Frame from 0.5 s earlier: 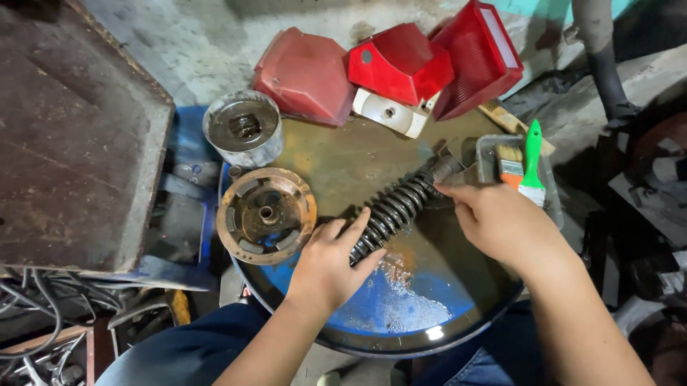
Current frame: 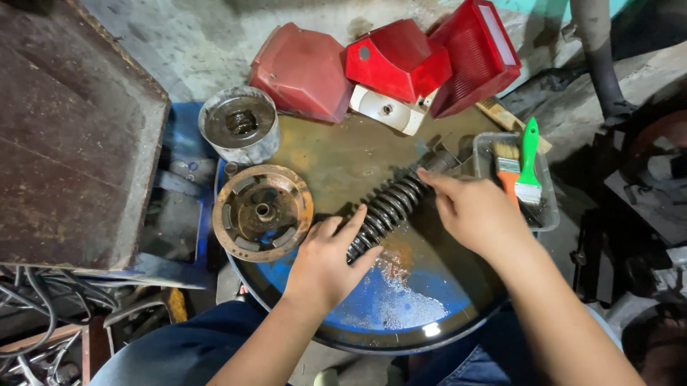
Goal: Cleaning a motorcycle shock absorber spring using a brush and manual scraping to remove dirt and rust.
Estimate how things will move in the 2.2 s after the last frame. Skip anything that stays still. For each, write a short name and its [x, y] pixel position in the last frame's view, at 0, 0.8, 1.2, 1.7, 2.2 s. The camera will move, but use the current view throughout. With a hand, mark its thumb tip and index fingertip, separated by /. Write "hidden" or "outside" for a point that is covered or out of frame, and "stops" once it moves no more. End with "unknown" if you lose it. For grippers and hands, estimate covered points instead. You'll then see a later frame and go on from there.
right hand: [439, 196]/[422, 182] [438, 192]/[419, 175] [446, 199]/[423, 179] [466, 204]/[437, 188] [440, 191]/[420, 167]

